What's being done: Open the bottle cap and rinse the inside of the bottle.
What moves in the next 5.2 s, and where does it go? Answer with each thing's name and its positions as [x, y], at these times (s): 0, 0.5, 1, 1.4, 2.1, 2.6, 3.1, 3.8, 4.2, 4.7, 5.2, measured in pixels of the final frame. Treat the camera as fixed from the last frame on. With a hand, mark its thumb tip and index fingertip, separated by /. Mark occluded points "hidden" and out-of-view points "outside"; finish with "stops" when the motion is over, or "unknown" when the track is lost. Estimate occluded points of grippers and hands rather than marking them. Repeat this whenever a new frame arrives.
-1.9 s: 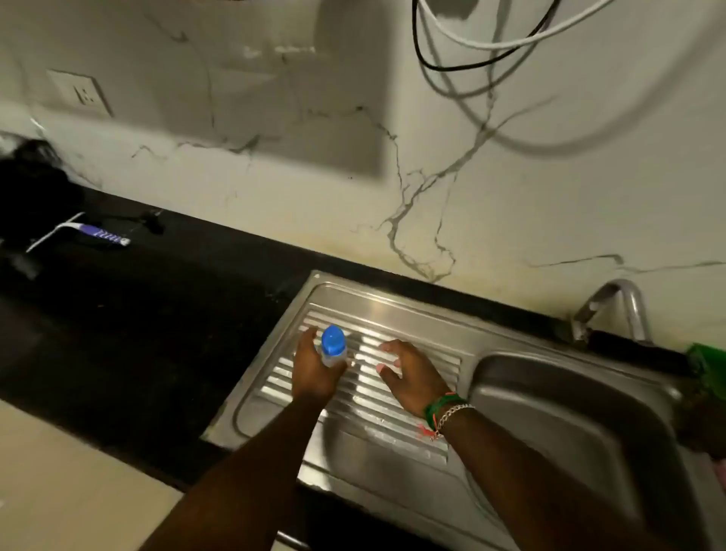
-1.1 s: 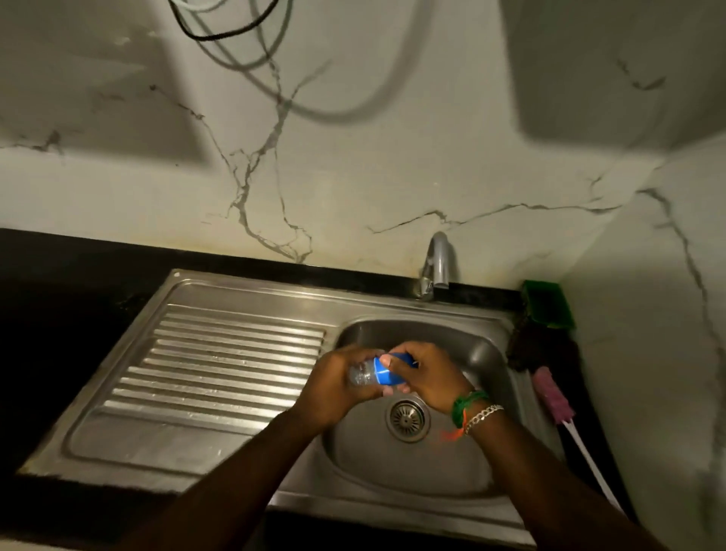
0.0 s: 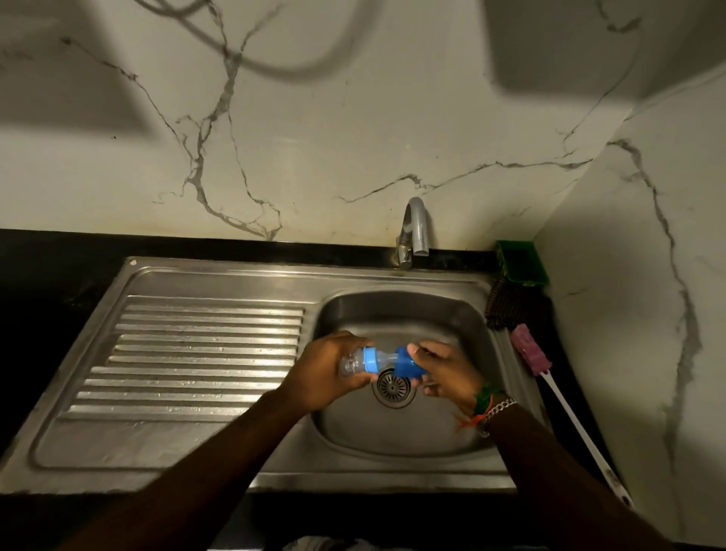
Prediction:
clear plastic baby bottle: [351, 362] [361, 384] [371, 394] [386, 380] [374, 369] [354, 375] [388, 327] [403, 289] [405, 288] [406, 285] [403, 279]
dark blue bottle cap: [408, 362] [444, 431] [435, 437] stops
light blue collar with clear teat: [372, 360] [373, 372] [391, 386] [409, 377] [415, 356] [401, 434] [412, 429] stops
left hand: [375, 375]/[369, 343] [384, 383]/[370, 371] [398, 408]/[382, 378] [413, 408]/[393, 375] [397, 393]/[377, 364] [372, 393]/[359, 366] [404, 346]/[393, 315] [418, 305]/[405, 282] [417, 305]/[409, 279] [418, 297]/[408, 270] [414, 279]/[407, 269]
right hand: [411, 351]/[408, 358] [446, 438]/[445, 419] [416, 370]/[412, 393] [414, 383]/[414, 376] [403, 374]/[404, 357] [406, 432]/[402, 425] [436, 306]/[432, 275] [414, 275]/[402, 257] [432, 293]/[416, 272] [423, 293]/[408, 262] [417, 272]/[410, 271]

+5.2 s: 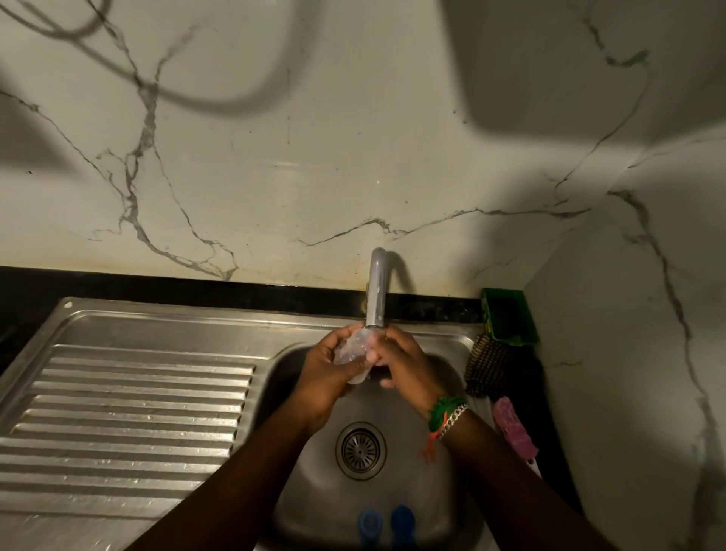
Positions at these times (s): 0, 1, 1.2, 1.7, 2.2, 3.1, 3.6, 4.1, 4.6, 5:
clear plastic baby bottle: [356, 351] [382, 353] [373, 349] [365, 355] [368, 362] [373, 346] [360, 356] [359, 356] [338, 351] [358, 350]
left hand: [368, 352]/[364, 335] [400, 363]/[387, 336] [390, 347]/[373, 321] [374, 341]/[364, 332] [372, 339]/[372, 338] [352, 329]/[365, 335] [342, 341]/[365, 359] [339, 341]/[352, 345] [321, 338]/[340, 349] [335, 335]/[360, 352]
right hand: [373, 344]/[366, 340] [394, 348]/[382, 362] [386, 346]/[368, 359] [377, 342]/[365, 346] [374, 343]/[370, 344] [378, 338]/[383, 335] [371, 353]/[377, 353] [369, 345]/[365, 353] [351, 360]/[352, 348] [380, 381]/[370, 336]

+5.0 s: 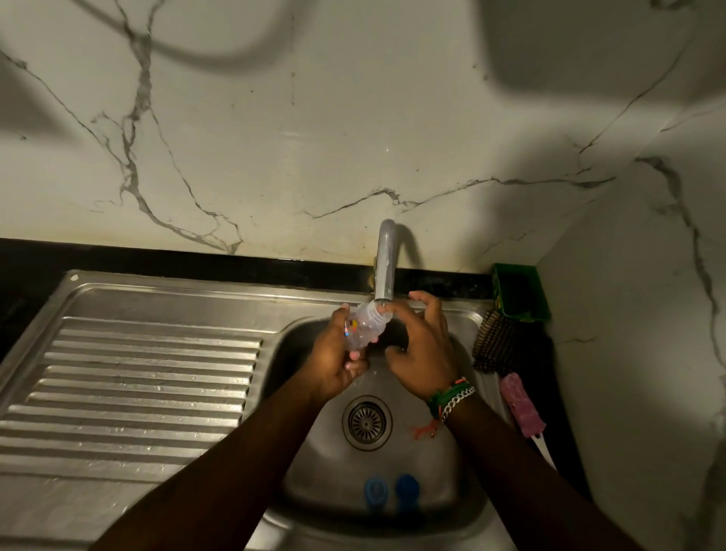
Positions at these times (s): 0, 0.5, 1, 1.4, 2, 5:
clear plastic baby bottle: [365, 324] [362, 319] [368, 320] [375, 314] [359, 323] [380, 326]
left hand: [343, 308]/[368, 326] [341, 303]/[362, 318] [344, 296]/[362, 308] [360, 303]/[363, 292] [345, 307]/[369, 316] [401, 332]/[389, 305]
right hand: [388, 354]/[378, 309] [393, 358]/[378, 309] [392, 352]/[375, 307] [380, 359]/[365, 326] [356, 356]/[353, 312] [372, 309]/[367, 312]

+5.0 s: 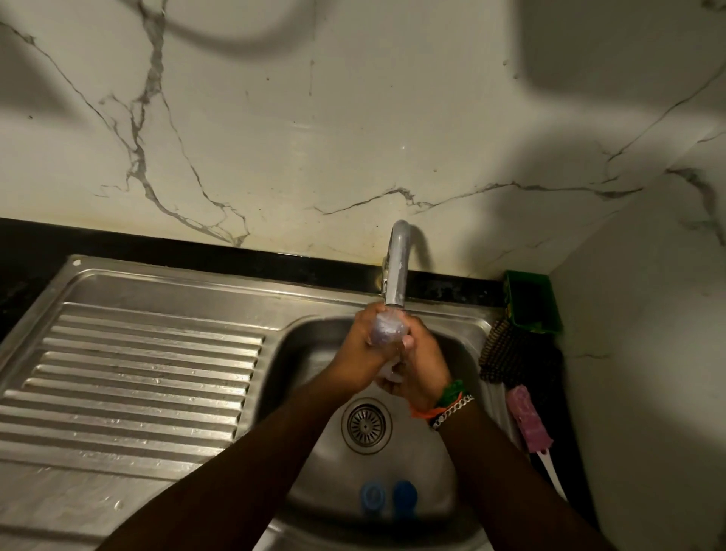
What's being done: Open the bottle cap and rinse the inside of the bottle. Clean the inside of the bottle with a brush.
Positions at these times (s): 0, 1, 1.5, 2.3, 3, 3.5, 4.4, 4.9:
clear plastic baby bottle: [388, 332] [381, 332] [371, 330] [386, 328] [376, 325] [373, 325] [375, 347] [373, 362]
pink sponge brush with white handle: [542, 451] [542, 451] [542, 451] [542, 451] [542, 451] [542, 451] [542, 451] [478, 406]
left hand: [410, 339]/[398, 310] [387, 307]/[392, 306] [361, 300]/[383, 317] [368, 307]/[396, 329] [357, 306]/[379, 325] [359, 305]/[389, 324] [397, 362]/[379, 331] [363, 338]/[374, 355]
right hand: [381, 313]/[375, 315] [399, 307]/[380, 311] [392, 328]/[382, 323] [402, 350]/[397, 317] [393, 333]/[385, 321] [382, 287]/[375, 280] [472, 374]/[474, 358] [469, 392]/[458, 375]

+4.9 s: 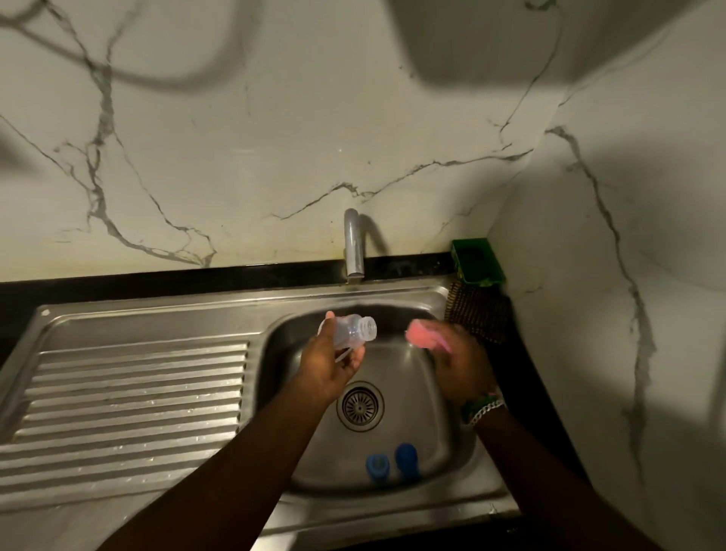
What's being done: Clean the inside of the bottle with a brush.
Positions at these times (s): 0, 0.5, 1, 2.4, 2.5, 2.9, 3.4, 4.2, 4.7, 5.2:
clear plastic baby bottle: [349, 332] [336, 322] [359, 350] [346, 328] [343, 326] [351, 313] [351, 318] [333, 325] stops
pink sponge brush with white handle: [440, 341] [395, 344] [414, 357] [386, 342] [385, 336] [391, 334] [392, 331] [382, 330] [379, 337] [379, 348]
left hand: [336, 312]/[350, 327] [340, 312]/[328, 309] [357, 334]/[353, 343] [332, 324]/[332, 311] [324, 322]/[326, 309] [336, 314]/[329, 289] [334, 319]/[327, 297] [328, 304]/[314, 298] [331, 305]/[317, 300] [339, 308]/[332, 299]
right hand: [432, 335]/[423, 328] [379, 341]/[377, 330] [390, 342]/[399, 336] [389, 327]/[400, 362] [388, 327]/[403, 351] [389, 315]/[389, 350] [392, 321]/[402, 345] [389, 328]/[402, 335] [388, 326]/[396, 353] [383, 333]/[384, 366]

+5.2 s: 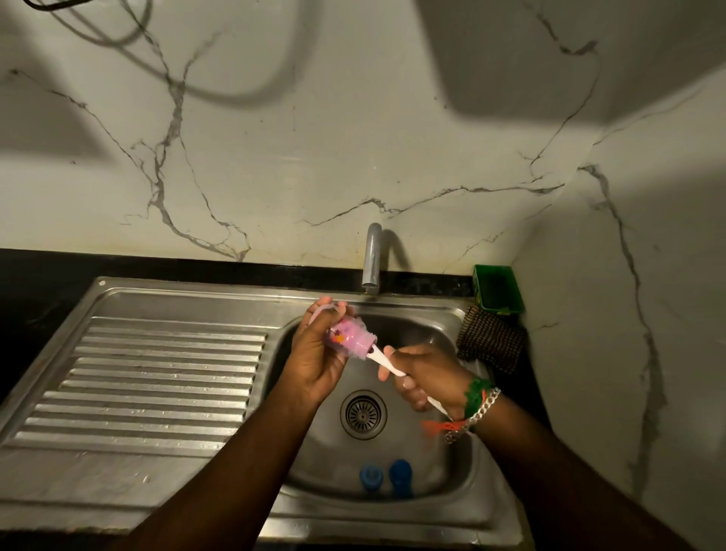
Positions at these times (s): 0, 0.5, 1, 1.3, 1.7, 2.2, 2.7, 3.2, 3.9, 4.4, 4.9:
clear plastic baby bottle: [344, 333] [341, 332] [344, 329] [364, 332] [357, 329] [352, 330] [350, 338] [352, 342] [351, 344] [348, 342] [344, 345]
pink sponge brush with white handle: [378, 356] [381, 353] [379, 339] [398, 348] [394, 341] [391, 351] [394, 349] [404, 355] [416, 367] [406, 347] [407, 346]
left hand: [348, 314]/[343, 305] [344, 311]/[336, 306] [344, 310]/[347, 310] [356, 324]/[358, 315] [347, 331]/[350, 311] [340, 331]/[340, 302] [341, 335]/[345, 323] [339, 341]/[342, 327] [335, 337]/[337, 318] [346, 325]/[344, 312] [362, 319]/[356, 318]
right hand: [386, 344]/[382, 375] [392, 345]/[392, 377] [382, 342]/[388, 348] [408, 333]/[405, 360] [400, 340]/[410, 359] [398, 344]/[405, 379] [401, 354]/[404, 362] [405, 358]/[403, 353] [383, 366]/[384, 345] [393, 348]/[378, 325] [373, 333]/[375, 337]

